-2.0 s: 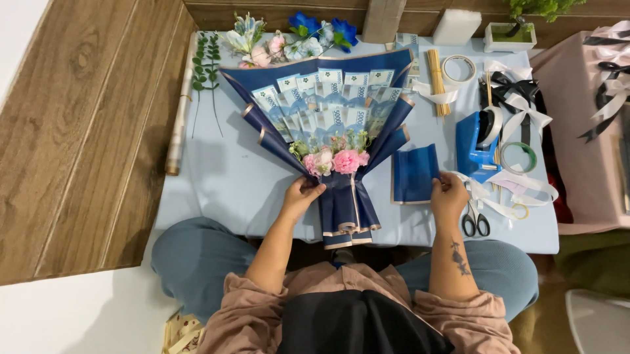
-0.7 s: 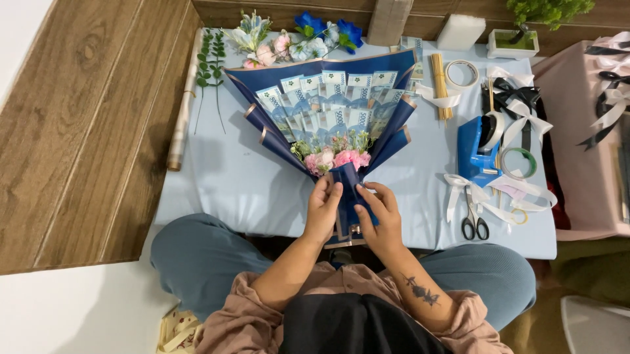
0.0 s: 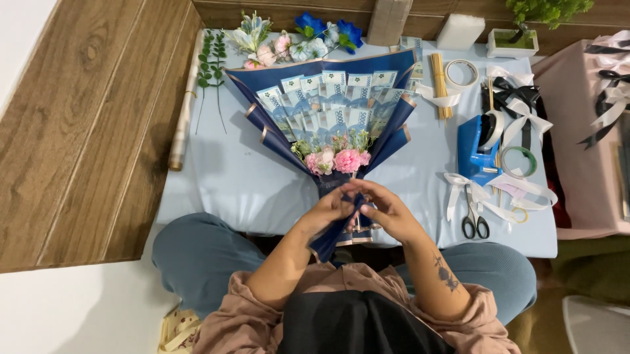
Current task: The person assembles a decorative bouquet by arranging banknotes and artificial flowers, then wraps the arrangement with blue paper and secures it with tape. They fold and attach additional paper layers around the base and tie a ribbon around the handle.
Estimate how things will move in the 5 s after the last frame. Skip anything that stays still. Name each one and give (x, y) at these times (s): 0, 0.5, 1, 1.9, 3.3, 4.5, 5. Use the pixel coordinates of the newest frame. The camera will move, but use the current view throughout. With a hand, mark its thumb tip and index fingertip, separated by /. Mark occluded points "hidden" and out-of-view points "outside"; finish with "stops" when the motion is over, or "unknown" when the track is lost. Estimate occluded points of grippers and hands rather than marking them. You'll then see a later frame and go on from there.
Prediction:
small navy wrapping paper sheet: (338, 228) (348, 238) (325, 205) (319, 208) (327, 208) stops
left hand: (356, 207)/(354, 188) (346, 207)/(349, 202) (328, 185)/(319, 171) (320, 192)/(313, 183) (322, 189)/(312, 181) (327, 194)/(322, 187) (329, 193)/(327, 186)
right hand: (357, 206)/(353, 178) (356, 219)/(359, 216) (332, 185)/(338, 163) (342, 178)/(334, 171) (339, 191)/(326, 187) (345, 191)/(331, 188) (345, 192)/(331, 187)

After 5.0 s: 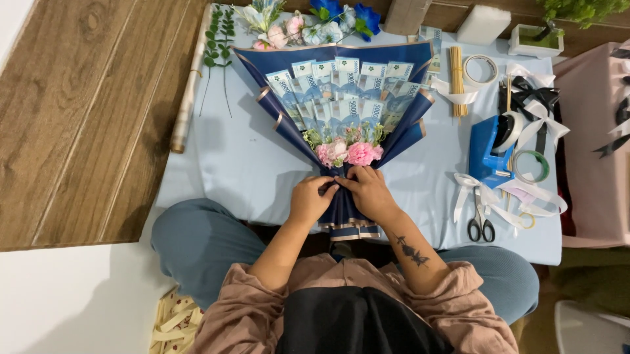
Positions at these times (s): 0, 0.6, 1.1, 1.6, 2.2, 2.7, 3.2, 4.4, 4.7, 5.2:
small navy wrapping paper sheet: (335, 205) (335, 205) (335, 205) (334, 205) (334, 205) (335, 203) (342, 214) (354, 218) (357, 219) (361, 213)
left hand: (336, 187)/(333, 179) (336, 187)/(333, 179) (327, 185)/(335, 179) (327, 182)/(334, 178) (330, 181)/(335, 180) (332, 187)/(316, 177) (343, 202)/(340, 192) (361, 210)/(358, 206) (359, 204)/(357, 202) (355, 197)/(355, 196)
right hand: (351, 187)/(337, 181) (350, 190)/(339, 181) (511, 162)/(521, 158) (504, 166)/(505, 170) (505, 164)/(501, 169) (452, 165)/(468, 155) (346, 204)/(345, 191) (362, 216)/(372, 209) (366, 217)/(370, 192) (381, 192)/(377, 198)

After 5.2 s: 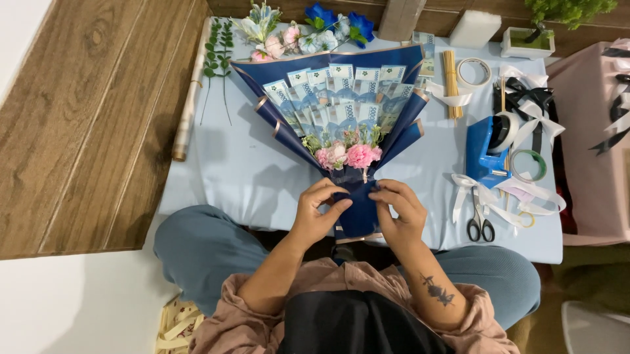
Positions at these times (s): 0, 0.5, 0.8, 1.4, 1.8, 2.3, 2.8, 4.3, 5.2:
small navy wrapping paper sheet: (357, 212) (355, 215) (354, 210) (355, 212) (357, 215) (359, 217) (358, 231) (354, 231) (352, 235)
left hand: (351, 196)/(351, 195) (354, 199)/(356, 195) (359, 202)/(354, 187) (362, 205)/(362, 186) (361, 206)/(364, 200) (360, 207)/(363, 204) (357, 212)/(356, 208) (355, 208)/(356, 205) (356, 214)/(355, 214)
right hand: (376, 191)/(372, 197) (357, 202)/(363, 194) (364, 198)/(365, 194) (364, 209)/(369, 203) (364, 213)/(369, 207) (363, 213)/(371, 206) (363, 209)/(369, 203) (359, 213)/(366, 211) (363, 216)/(368, 216)

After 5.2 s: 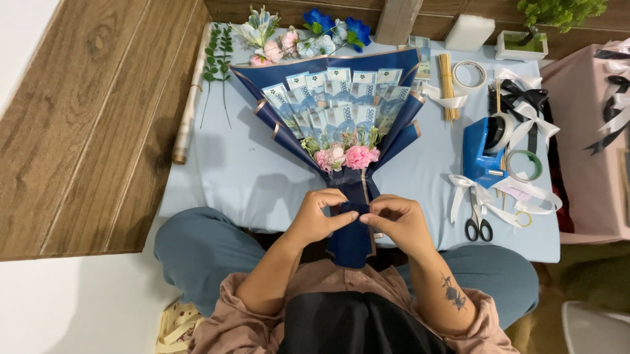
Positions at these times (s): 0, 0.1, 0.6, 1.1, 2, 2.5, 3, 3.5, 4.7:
small navy wrapping paper sheet: (350, 235) (351, 234) (346, 226) (351, 225) (347, 205) (342, 186) (337, 183) stops
left hand: (354, 214)/(353, 214) (353, 211)/(350, 212) (358, 206)/(351, 208) (362, 214)/(357, 209) (365, 206)/(373, 205) (351, 198)/(358, 201) (343, 196)/(352, 198) (340, 196)/(349, 198) (346, 194)/(349, 198)
right hand: (361, 217)/(366, 216) (367, 210)/(367, 208) (355, 214)/(360, 198) (363, 207)/(366, 202) (432, 175)/(428, 167) (504, 153)/(500, 167) (495, 153)/(503, 176) (495, 159)/(500, 163) (498, 178)/(514, 177)

